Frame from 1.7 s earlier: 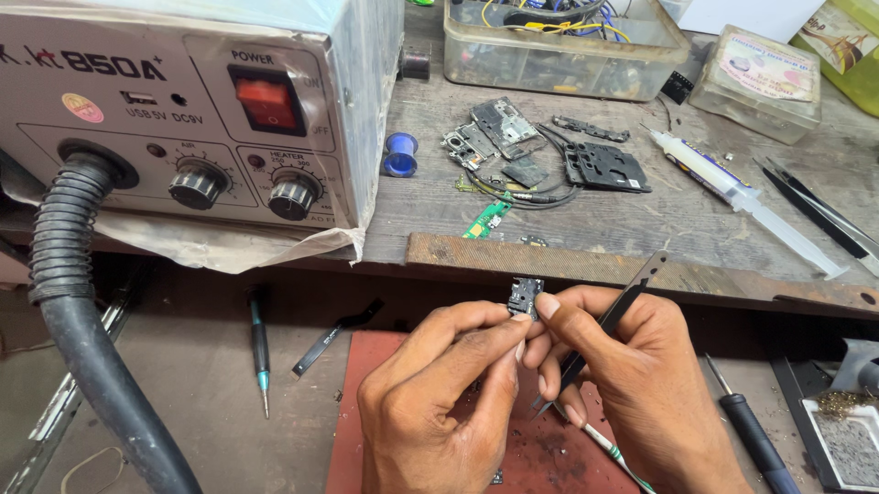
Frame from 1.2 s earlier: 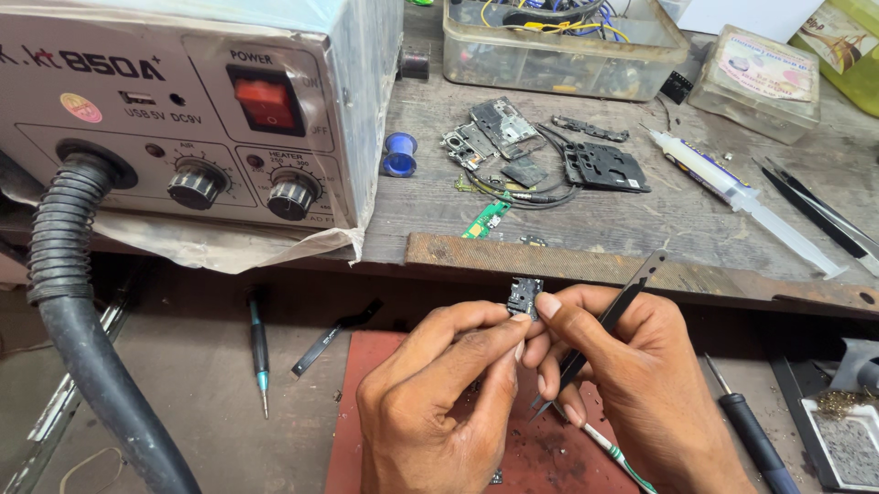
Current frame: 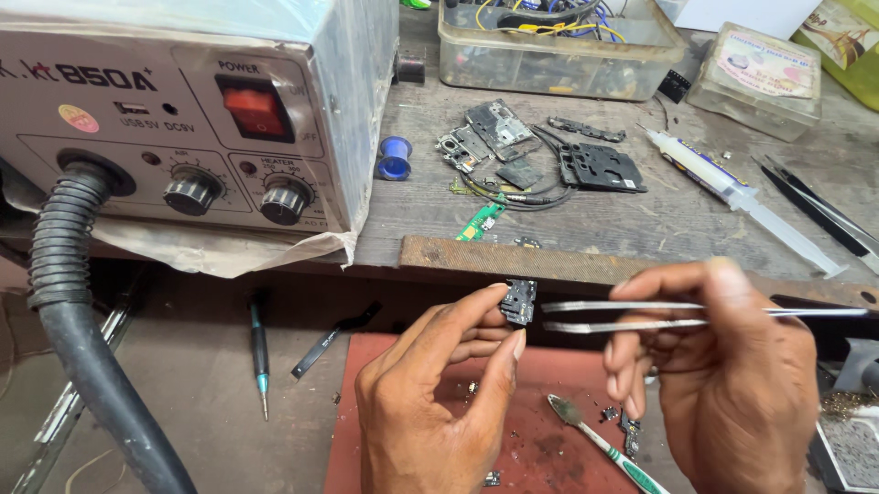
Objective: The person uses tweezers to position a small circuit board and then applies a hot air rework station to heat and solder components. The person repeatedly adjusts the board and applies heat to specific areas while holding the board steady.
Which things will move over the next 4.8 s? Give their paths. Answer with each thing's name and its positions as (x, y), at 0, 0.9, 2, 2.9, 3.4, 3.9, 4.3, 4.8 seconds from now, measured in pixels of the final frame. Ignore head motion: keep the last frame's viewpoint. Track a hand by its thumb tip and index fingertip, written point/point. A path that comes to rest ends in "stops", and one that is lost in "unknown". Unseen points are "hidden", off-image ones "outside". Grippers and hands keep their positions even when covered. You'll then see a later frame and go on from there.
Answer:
black metal tweezers: (703, 314) (670, 294) (667, 294) (665, 296) (664, 295) (686, 296) (701, 360) (665, 470)
left hand: (514, 339)/(498, 284) (504, 340)/(498, 288) (507, 341)/(497, 289) (509, 341)/(499, 290) (507, 343)/(497, 292) (492, 350)/(484, 309) (485, 365)/(465, 336) (435, 413)/(426, 403)
right hand: (738, 275)/(636, 296) (615, 296)/(604, 291) (610, 295)/(600, 291) (609, 303)/(598, 297) (611, 301)/(600, 295) (656, 291)/(618, 281) (604, 351)/(601, 311) (565, 463)/(545, 391)

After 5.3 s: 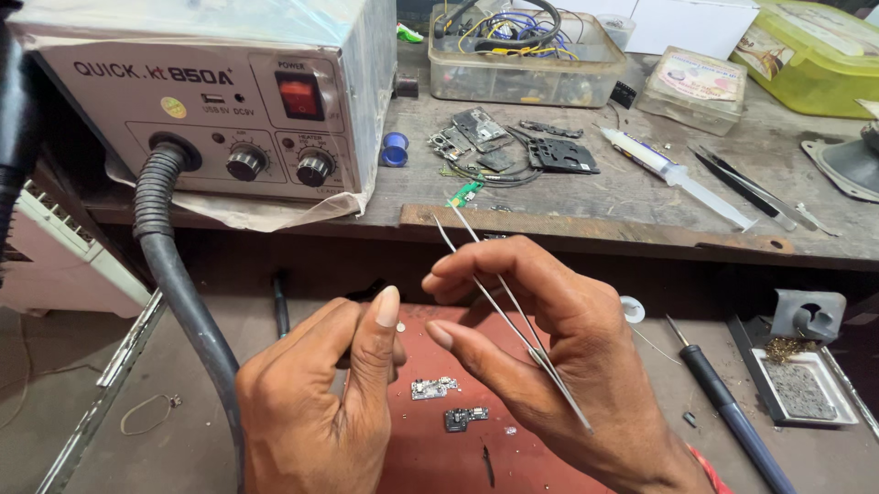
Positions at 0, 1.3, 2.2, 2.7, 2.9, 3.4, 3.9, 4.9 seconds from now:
black metal tweezers: (515, 316) (357, 81) (354, 98) (360, 98) (362, 97) (365, 101) (362, 97) (781, 42)
black hot air gun with hose: (11, 103) (11, 103) (30, 32) (22, 24) (34, 20) (30, 9) outside (249, 91)
left hand: (386, 299)/(387, 335) (282, 256)/(255, 213) (101, 187)/(22, 90) (73, 137)/(16, 69) (61, 123)/(18, 57) (46, 109)/outside (7, 88)/outside (93, 127)/(107, 52)
right hand: (436, 332)/(440, 272) (307, 104)/(316, 27) (327, 88)/(315, 40) (313, 112)/(321, 43) (320, 114)/(324, 43) (323, 113)/(326, 42) (326, 113)/(326, 38) outside

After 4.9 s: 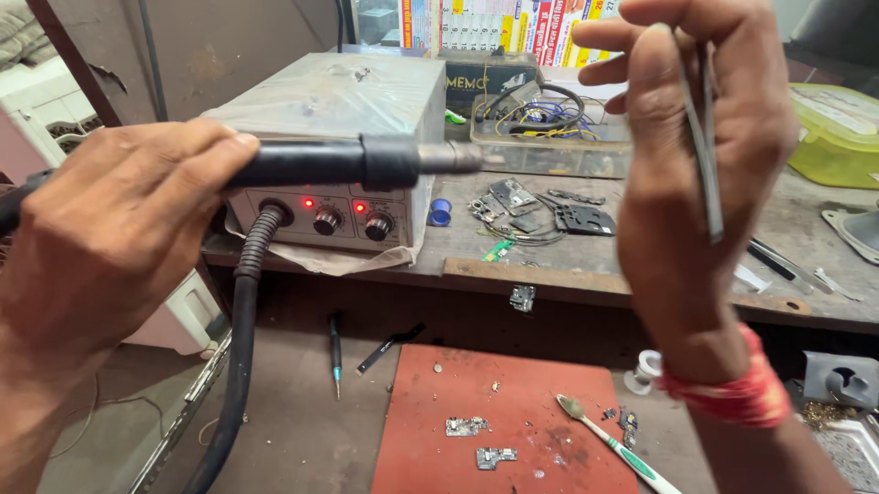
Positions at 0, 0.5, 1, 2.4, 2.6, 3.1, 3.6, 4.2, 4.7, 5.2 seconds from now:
black metal tweezers: (700, 130) (539, 216) (537, 218) (550, 253) (544, 254) (677, 272) (771, 316) (747, 321) (704, 294) (658, 297)
black hot air gun with hose: (323, 161) (398, 209) (417, 203) (447, 194) (439, 198) (424, 203) (409, 190) (400, 192) (395, 189) (388, 182)
left hand: (216, 183)/(237, 136) (293, 214)/(338, 189) (335, 186)/(367, 186) (462, 202)/(470, 191) (452, 199)/(463, 191) (418, 200)/(435, 194) (400, 190)/(414, 184) (387, 191)/(401, 180) (374, 186)/(390, 182) (376, 177)/(385, 172)
right hand: (633, 39)/(631, 35) (459, 268)/(472, 171) (467, 258)/(478, 177) (485, 259)/(512, 189) (480, 259)/(507, 190) (622, 216)/(601, 184) (698, 262)/(666, 231) (686, 296)/(672, 272) (633, 273)/(642, 255) (596, 291)/(604, 273)

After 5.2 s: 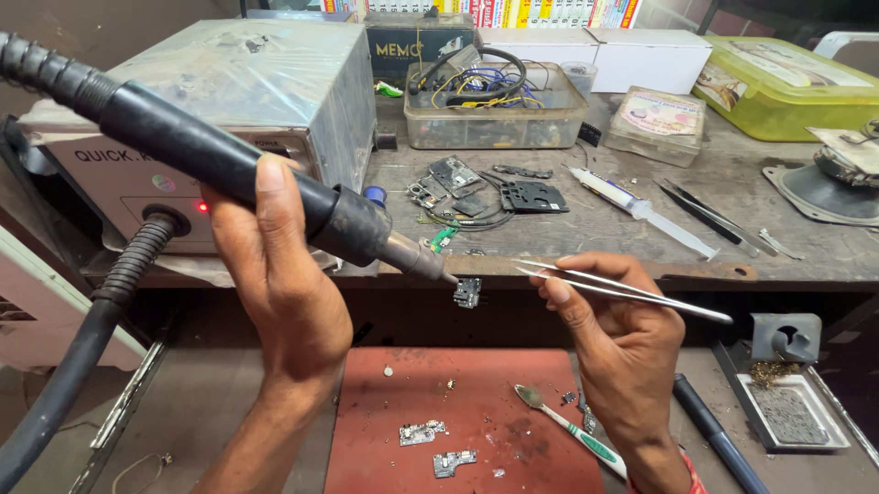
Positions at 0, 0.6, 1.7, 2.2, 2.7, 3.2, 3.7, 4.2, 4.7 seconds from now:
black metal tweezers: (622, 290) (603, 289) (593, 287) (635, 249) (601, 190) (574, 220) (576, 232) (580, 241) (583, 244)
black hot air gun with hose: (275, 185) (315, 171) (301, 190) (297, 189) (299, 187) (306, 189) (311, 191) (311, 196) (313, 200)
left hand: (266, 176)/(285, 166) (335, 157)/(341, 171) (319, 176)/(316, 175) (321, 184)/(321, 182) (326, 181)/(320, 174) (334, 189)/(302, 160) (338, 189)/(324, 174) (337, 189)/(329, 184) (336, 191)/(326, 184)
right hand: (555, 286)/(563, 264) (550, 296)/(562, 278) (559, 289)/(567, 275) (619, 251)/(604, 238) (583, 200)/(578, 189) (565, 226)/(556, 220) (566, 237)/(560, 227) (569, 247)/(563, 240) (573, 251)/(567, 236)

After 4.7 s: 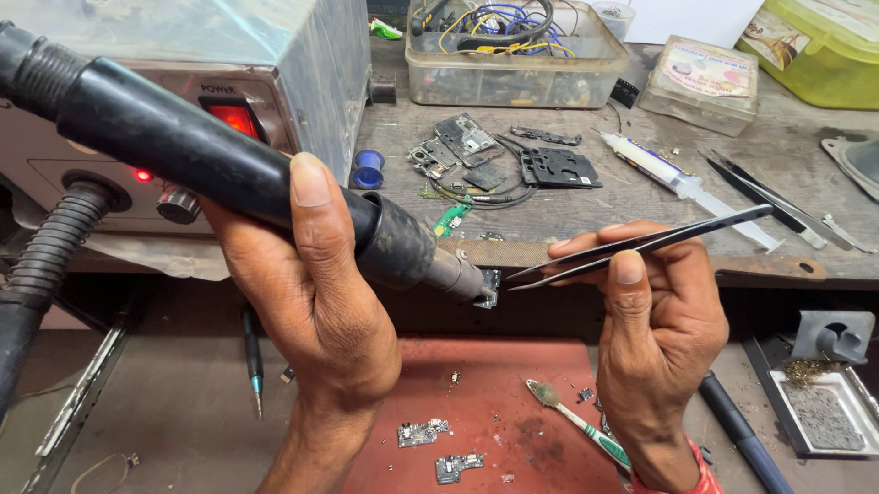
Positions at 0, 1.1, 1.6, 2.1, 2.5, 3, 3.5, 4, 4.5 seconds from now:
black metal tweezers: (639, 247) (637, 252) (680, 259) (717, 260) (714, 264) (737, 264) (608, 278) (599, 303) (844, 450)
black hot air gun with hose: (275, 187) (264, 199) (241, 213) (241, 226) (233, 229) (236, 232) (252, 240) (240, 242) hidden
left hand: (307, 176)/(295, 162) (292, 187)/(294, 179) (237, 198)/(232, 166) (209, 223)/(227, 189) (198, 234)/(226, 199) (165, 221)/(209, 187) (187, 236)/(229, 203) (169, 234)/(207, 198) unknown
right hand: (625, 256)/(615, 234) (619, 260)/(614, 238) (671, 257)/(653, 258) (722, 259)/(689, 269) (709, 268)/(684, 264) (752, 262)/(716, 272) (609, 289)/(580, 280) (617, 305)/(590, 309) (806, 338)/(763, 325)

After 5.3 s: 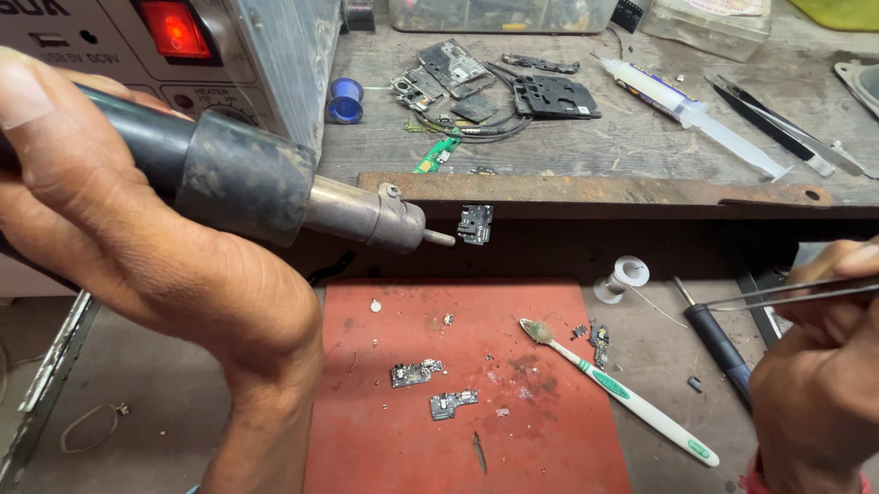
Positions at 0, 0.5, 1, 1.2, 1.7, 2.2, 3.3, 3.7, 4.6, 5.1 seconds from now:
black metal tweezers: (831, 288) (759, 277) (772, 293) (790, 309) (804, 320) (801, 359) (728, 375) (719, 366) (719, 368) (735, 362)
right hand: (874, 291)/(809, 278) (832, 301)/(758, 296) (825, 331)/(766, 310) (827, 351)/(780, 330) (819, 342)/(814, 330) (776, 359)/(783, 344) (713, 378)/(721, 364) (706, 371)/(710, 354) (707, 370)/(711, 356) (715, 361)/(726, 351)

